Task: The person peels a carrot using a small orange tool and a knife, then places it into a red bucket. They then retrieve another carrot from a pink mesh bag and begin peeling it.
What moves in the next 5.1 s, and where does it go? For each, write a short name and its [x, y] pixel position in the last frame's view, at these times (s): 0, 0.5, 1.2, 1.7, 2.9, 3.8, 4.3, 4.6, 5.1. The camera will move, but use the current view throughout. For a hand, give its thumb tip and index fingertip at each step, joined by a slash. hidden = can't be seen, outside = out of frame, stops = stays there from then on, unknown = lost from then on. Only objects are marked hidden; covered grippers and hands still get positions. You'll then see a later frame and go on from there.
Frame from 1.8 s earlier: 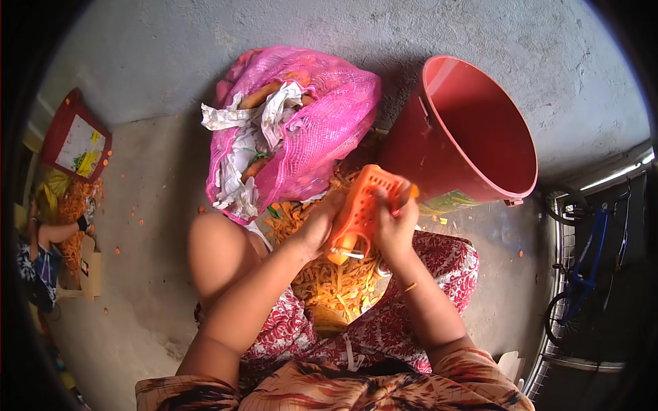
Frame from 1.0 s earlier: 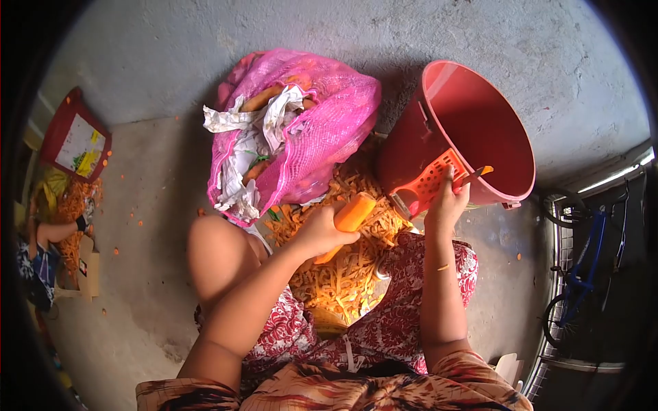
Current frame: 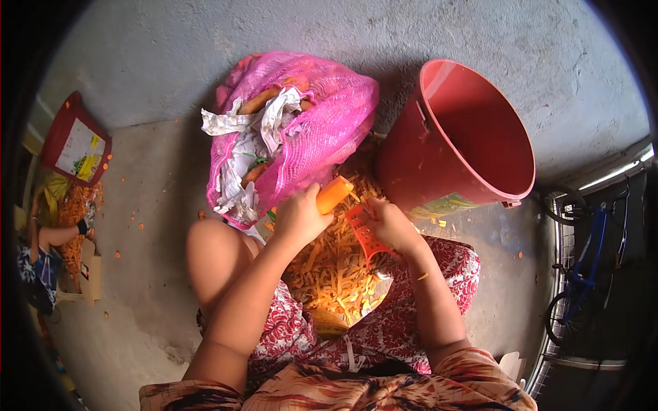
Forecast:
peeled carrot: [329, 197] [335, 205] [344, 216] [355, 214] [333, 203] [352, 228] [350, 223] [355, 229] [347, 218]
orange plastic peeler: [368, 231] [360, 235] [354, 259] [336, 266] [386, 199] [393, 187] [437, 179] [387, 193] [422, 182]
small red-handled knife: [364, 208] [357, 202] hidden hidden [404, 191] [421, 183] [463, 179] [412, 189] [444, 183]
left hand: [330, 212]/[317, 192] [334, 220]/[323, 203] [353, 237]/[352, 212] [369, 229]/[368, 203] [341, 220]/[328, 208] [363, 247]/[351, 232] [355, 240]/[337, 223] [359, 246]/[347, 224] [348, 236]/[333, 214]
right hand: [366, 216]/[366, 210] [354, 214]/[359, 211] [344, 241]/[343, 241] [326, 233]/[323, 220] [398, 186]/[402, 188] [411, 170]/[414, 167] [456, 165]/[456, 164] [404, 176]/[407, 173] [439, 169]/[438, 171]

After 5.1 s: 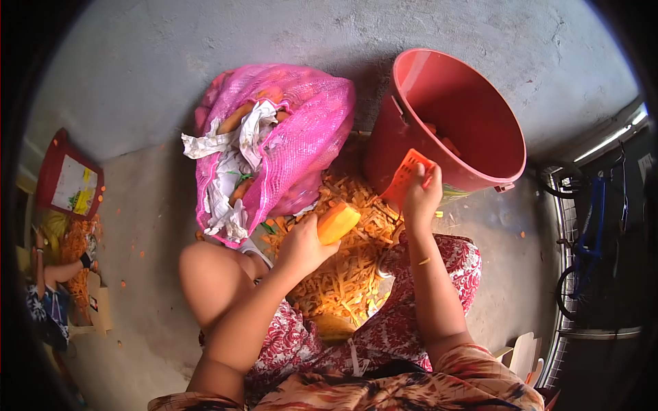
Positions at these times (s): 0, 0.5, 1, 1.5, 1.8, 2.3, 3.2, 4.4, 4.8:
peeled carrot: [333, 225] [318, 209] [320, 210] [323, 209] [323, 209] [323, 213] [328, 219] [325, 227] [323, 225]
orange plastic peeler: [404, 179] [347, 242] [344, 243] [341, 245] [342, 245] [342, 248] [341, 254] [356, 239] [362, 244]
small red-handled knife: [428, 177] [347, 216] [343, 214] [346, 216] [347, 216] [347, 220] hidden hidden [361, 221]
left hand: [336, 243]/[319, 223] [309, 228]/[299, 205] [307, 226]/[303, 201] [306, 224]/[304, 200] [307, 224]/[305, 200] [312, 226]/[314, 198] [311, 229]/[317, 204] [333, 248]/[336, 215] [334, 243]/[329, 207]
right hand: [420, 164]/[420, 166] [338, 225]/[340, 224] [339, 228]/[338, 226] [338, 226]/[340, 221] [342, 225]/[340, 221] [339, 232]/[335, 229] [339, 236]/[337, 239] [357, 217]/[361, 217] [355, 226]/[358, 222]

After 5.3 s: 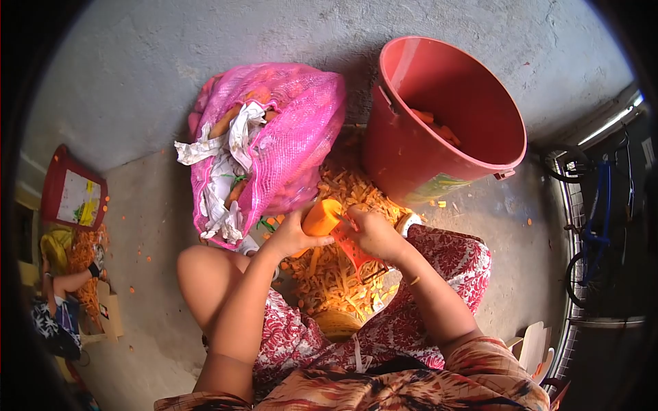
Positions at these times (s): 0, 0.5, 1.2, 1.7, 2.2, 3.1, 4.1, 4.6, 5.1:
peeled carrot: [319, 221] [318, 221] [322, 235] [331, 262] [480, 100] hidden hidden hidden hidden
unpeeled brownish carrot: [236, 192] [236, 192] [236, 192] [236, 192] [236, 192] [241, 194] [274, 187] [317, 198] [309, 192]
orange plastic peeler: [355, 246] [348, 243] [358, 266] [373, 270] [369, 268] [362, 274] [371, 220] [380, 183] [343, 238]
small red-handled knife: [347, 219] [342, 213] [351, 238] [355, 251] [348, 246] [332, 256] [365, 195] [395, 165] [332, 206]
left hand: [332, 243]/[329, 206] [333, 237]/[327, 218] [330, 251]/[339, 225] [319, 280]/[322, 254] [378, 124]/[368, 114] [244, 208]/[233, 195] [240, 199]/[278, 166] [293, 185]/[323, 174] [284, 186]/[308, 170]
right hand: [345, 230]/[350, 221] [347, 222]/[353, 214] [351, 251]/[354, 254] [375, 267]/[374, 264] [363, 257]/[363, 258] [346, 261]/[350, 257] [369, 204]/[371, 199] [384, 157]/[388, 159] [339, 214]/[346, 207]

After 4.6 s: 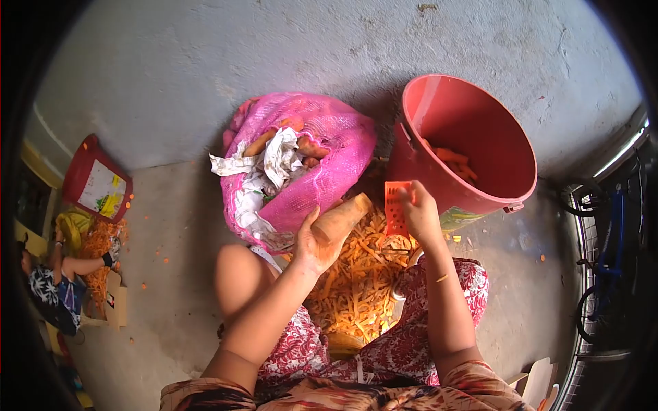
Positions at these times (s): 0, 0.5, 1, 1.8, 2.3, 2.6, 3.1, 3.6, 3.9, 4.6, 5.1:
orange plastic peeler: [397, 211] [360, 258] [356, 260] [358, 257] [360, 250] [359, 259] [357, 262] [350, 258] [352, 260] [374, 269] [365, 275]
small red-handled knife: [411, 195] [353, 229] [350, 228] [351, 226] [359, 215] [350, 221] [354, 226] [349, 225] [348, 225] [367, 231] [360, 238]
left hand: [321, 205]/[348, 199] [312, 207]/[335, 195] [321, 211]/[333, 200] [338, 223]/[340, 201] [343, 227]/[340, 204] [336, 224]/[337, 201] [341, 230]/[342, 207] [340, 228]/[336, 210] [336, 226]/[336, 207] [320, 227]/[346, 208] [326, 234]/[353, 216]
right hand: [402, 188]/[405, 191] [358, 237]/[365, 231] [353, 236]/[361, 231] [360, 235]/[366, 229] [367, 221]/[372, 220] [361, 235]/[364, 233] [359, 237]/[364, 231] [357, 233]/[364, 229] [352, 237]/[357, 233] [353, 249]/[345, 250] [347, 257]/[340, 260]

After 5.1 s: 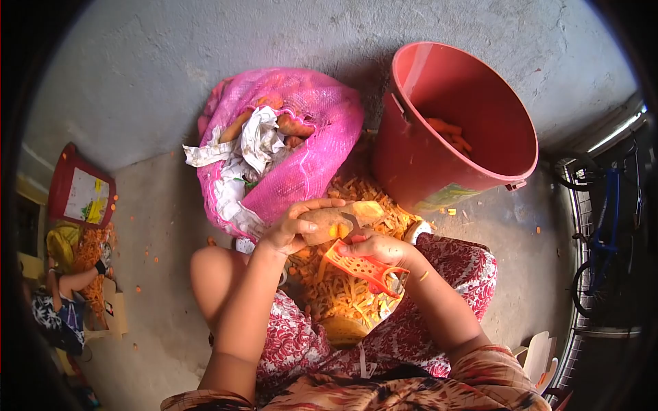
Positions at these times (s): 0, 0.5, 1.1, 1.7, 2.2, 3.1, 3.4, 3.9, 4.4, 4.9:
unpeeled brownish carrot: [336, 222] [338, 224] [345, 225] [347, 224] [347, 216] [344, 206] [348, 206] [337, 208] stops
orange plastic peeler: [361, 267] [361, 269] [365, 274] [364, 270] [358, 262] [427, 175] [386, 182] [351, 197] stops
small red-handled knife: [354, 226] [354, 227] [358, 230] [360, 229] [354, 222] [470, 168] [420, 160] [384, 170] [389, 169] [394, 168]
left hand: [315, 228]/[344, 203] [316, 228]/[345, 208] [320, 229]/[349, 207] [324, 227]/[352, 206] [332, 220]/[350, 199] [325, 208]/[351, 186] [332, 195]/[349, 187] [329, 192]/[350, 185] [327, 188]/[349, 188] [323, 190]/[348, 187]
right hand: [340, 249]/[333, 252] [339, 253]/[336, 258] [341, 254]/[336, 258] [341, 251]/[331, 244] [346, 239]/[346, 236] [448, 154]/[446, 149] [400, 155]/[396, 158] [368, 165]/[366, 163] [384, 157]/[385, 158] [372, 161]/[368, 161]

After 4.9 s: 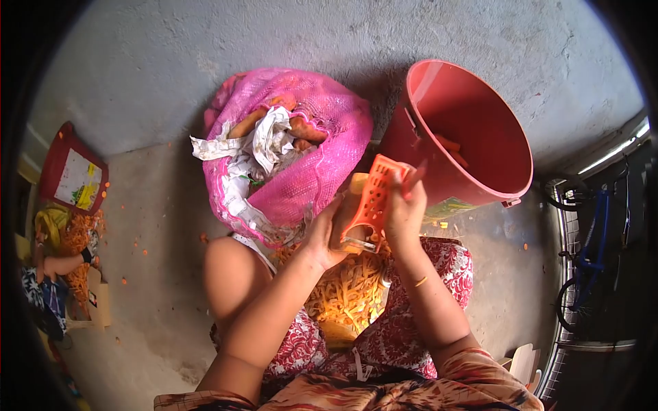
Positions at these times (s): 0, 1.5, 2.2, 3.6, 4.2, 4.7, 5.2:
unpeeled brownish carrot: [351, 213] [346, 223] [350, 228] [349, 238] [357, 235] [362, 255] [352, 227]
orange plastic peeler: [374, 202] [371, 211] [416, 185] [367, 223] [381, 219] [431, 181] [374, 228]
small red-handled knife: [413, 180] [413, 191] [456, 172] [402, 206] [424, 201] [465, 173] [414, 210]
left hand: [339, 194]/[364, 194] [342, 200]/[367, 201] [338, 204]/[362, 211] [345, 207]/[373, 213] [349, 211]/[373, 216] [357, 224]/[378, 244] [343, 209]/[371, 210]
right hand: [394, 171]/[389, 170] [392, 184]/[390, 184] [439, 160]/[434, 159] [394, 190]/[394, 188] [403, 187]/[398, 187] [461, 162]/[457, 164] [395, 198]/[393, 196]

